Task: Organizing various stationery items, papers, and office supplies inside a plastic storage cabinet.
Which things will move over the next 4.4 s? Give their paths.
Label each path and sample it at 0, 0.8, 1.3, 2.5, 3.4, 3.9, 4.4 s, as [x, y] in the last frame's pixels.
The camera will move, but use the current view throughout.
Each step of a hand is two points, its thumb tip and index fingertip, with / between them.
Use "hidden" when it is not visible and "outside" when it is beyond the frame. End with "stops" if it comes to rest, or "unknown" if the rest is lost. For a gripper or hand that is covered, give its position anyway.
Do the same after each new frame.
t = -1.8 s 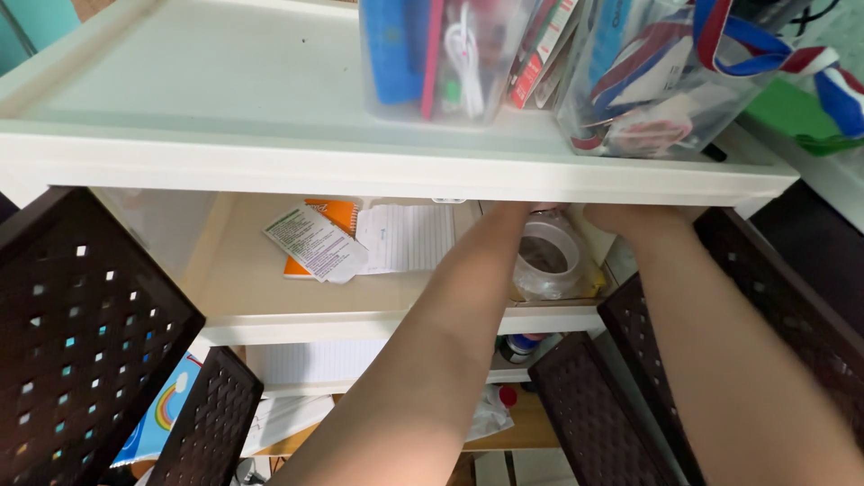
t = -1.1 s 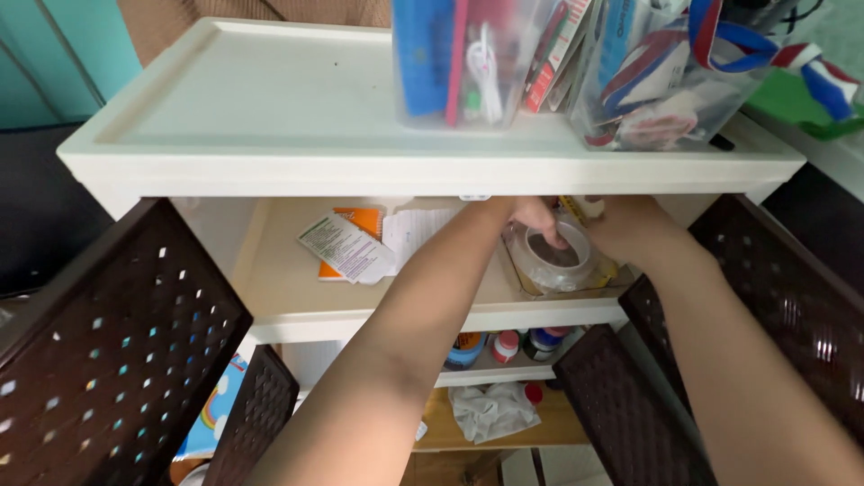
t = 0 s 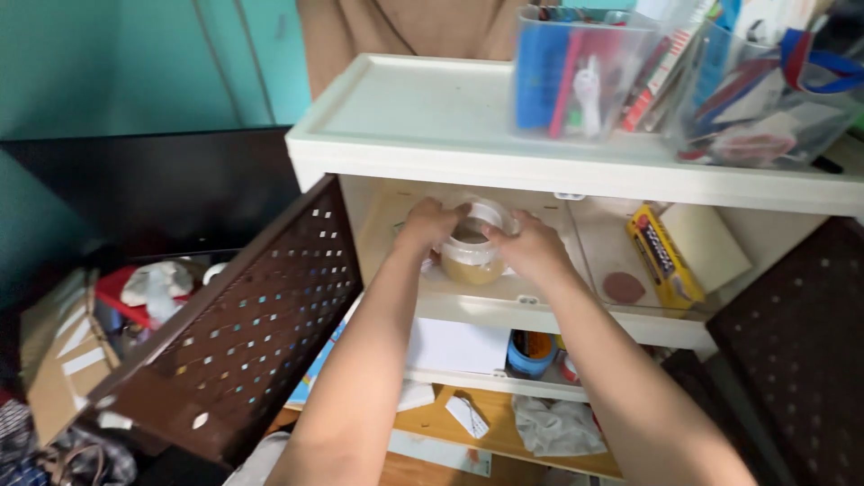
clear bin with blue and pink items: [572, 77] [572, 77] [581, 72] [445, 79] [414, 62] stops
clear bin with striped ribbon and supplies: [763, 101] [763, 101] [794, 108] [546, 86] [519, 76] stops
clear bin with protractors and packets: [667, 76] [667, 76] [667, 76] [667, 76] [648, 79] [624, 62] [639, 70]
black and white pen box: hidden hidden hidden hidden hidden [724, 34] [741, 54]
left hand: [471, 206]/[453, 221] [565, 242]/[548, 238] [688, 99]/[667, 28] [454, 36]/[467, 25] [609, 94]/[620, 76] [660, 71]/[680, 6] [641, 84]/[680, 21]
right hand: [484, 229]/[516, 211] [583, 242]/[573, 230] [804, 141]/outside [578, 94]/[612, 74] [689, 45]/outside [723, 11]/outside [652, 72]/[646, 39]

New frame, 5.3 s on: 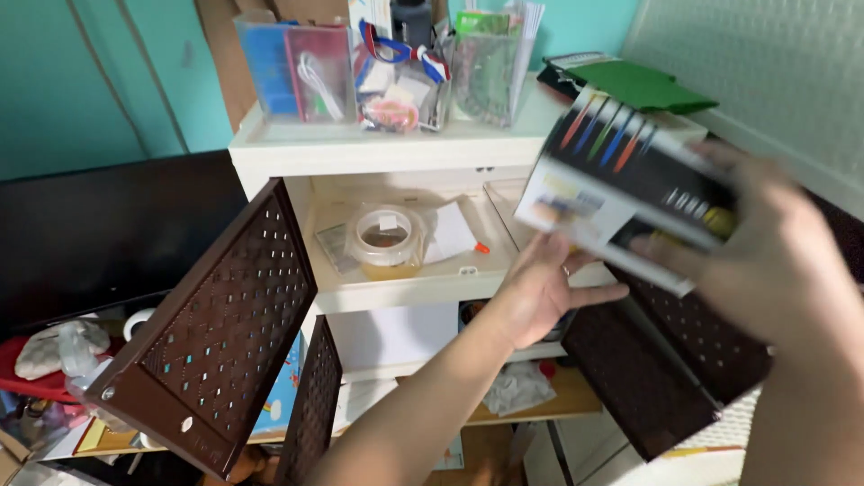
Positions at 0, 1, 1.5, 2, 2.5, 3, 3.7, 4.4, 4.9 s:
black and white pen box: [628, 189] [514, 250] [531, 238] [514, 219] [512, 212] [534, 203] [536, 192] [538, 188] [540, 185]
yellow pencil box: [571, 203] [571, 203] [571, 203] [571, 203] [571, 203] [571, 203] [571, 203] [572, 181] [572, 182]
left hand: [565, 242]/[586, 212] [475, 246]/[523, 248] [490, 228]/[509, 226] [460, 216]/[497, 210] [459, 207]/[471, 200] [494, 179]/[502, 192] [555, 166]/[541, 165] [524, 189]/[513, 179] [566, 155]/[554, 143]
right hand: [640, 245]/[701, 154] [511, 293]/[549, 229] [525, 234]/[545, 226] [561, 241]/[549, 221] [554, 225]/[550, 215] [515, 239]/[549, 186] [547, 228]/[562, 179] [578, 218]/[574, 223] [573, 215]/[573, 203]

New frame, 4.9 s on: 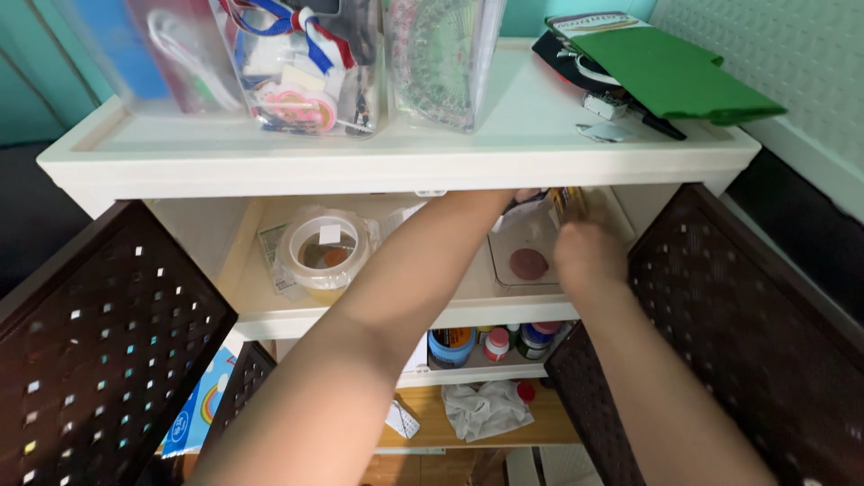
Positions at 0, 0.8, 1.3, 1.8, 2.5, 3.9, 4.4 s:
tan packing tape roll: [331, 290] [331, 290] [331, 290] [331, 290] [331, 290] hidden [348, 271]
black and white pen box: [527, 203] [533, 222] [537, 227] [530, 227] [527, 232] [492, 249] [492, 249]
yellow pencil box: [568, 209] [570, 267] stops
left hand: [569, 158]/[555, 140] [554, 167]/[541, 149] [556, 220]/[541, 193] [538, 243]/[521, 191] [530, 262]/[529, 250] [354, 282]/[320, 226] [368, 246]/[345, 194]
right hand: [573, 237]/[575, 219] [547, 220]/[559, 196] [572, 174]/[578, 173] [566, 201]/[579, 163] [519, 210]/[536, 166] [355, 269]/[364, 238] [487, 176]/[490, 159]

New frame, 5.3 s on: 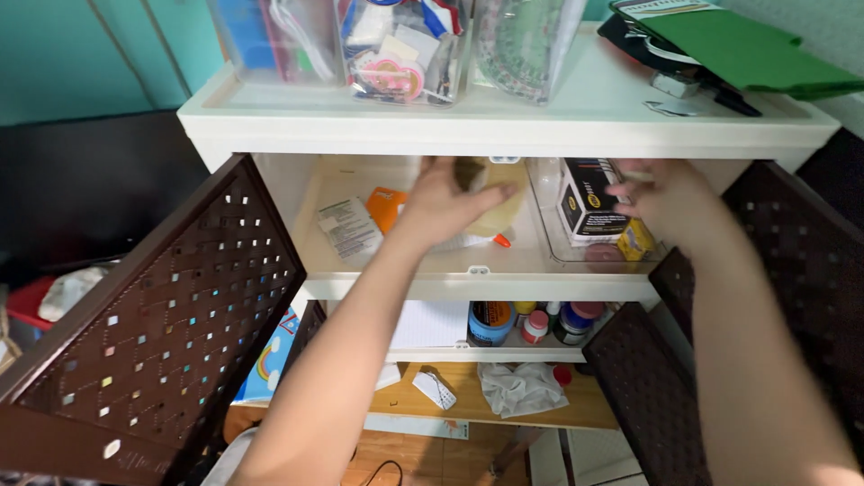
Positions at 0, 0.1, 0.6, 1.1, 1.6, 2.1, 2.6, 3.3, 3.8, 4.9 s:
tan packing tape roll: [489, 193] [545, 191] [596, 209] [622, 212] [625, 195] [626, 205] [603, 229] [609, 172] [608, 173] [596, 174]
small round pink case: [603, 255] [603, 255] hidden hidden hidden [555, 225] hidden hidden hidden [584, 250]
left hand: [509, 193]/[468, 145] [559, 170]/[533, 148] [601, 173]/[562, 173] [575, 222]/[572, 218] [627, 248]/[622, 242] [544, 214]/[536, 226] [559, 226]/[543, 234] [561, 226]/[546, 229] [565, 228]/[551, 228] [494, 226]/[484, 198]
right hand: [627, 193]/[616, 159] [612, 207]/[597, 173] [634, 195]/[620, 188] [619, 156]/[620, 150] [626, 131]/[639, 122] [602, 167]/[604, 158] [575, 208]/[598, 199] [627, 159]/[630, 135] [628, 141]/[634, 118] [588, 249]/[592, 235]

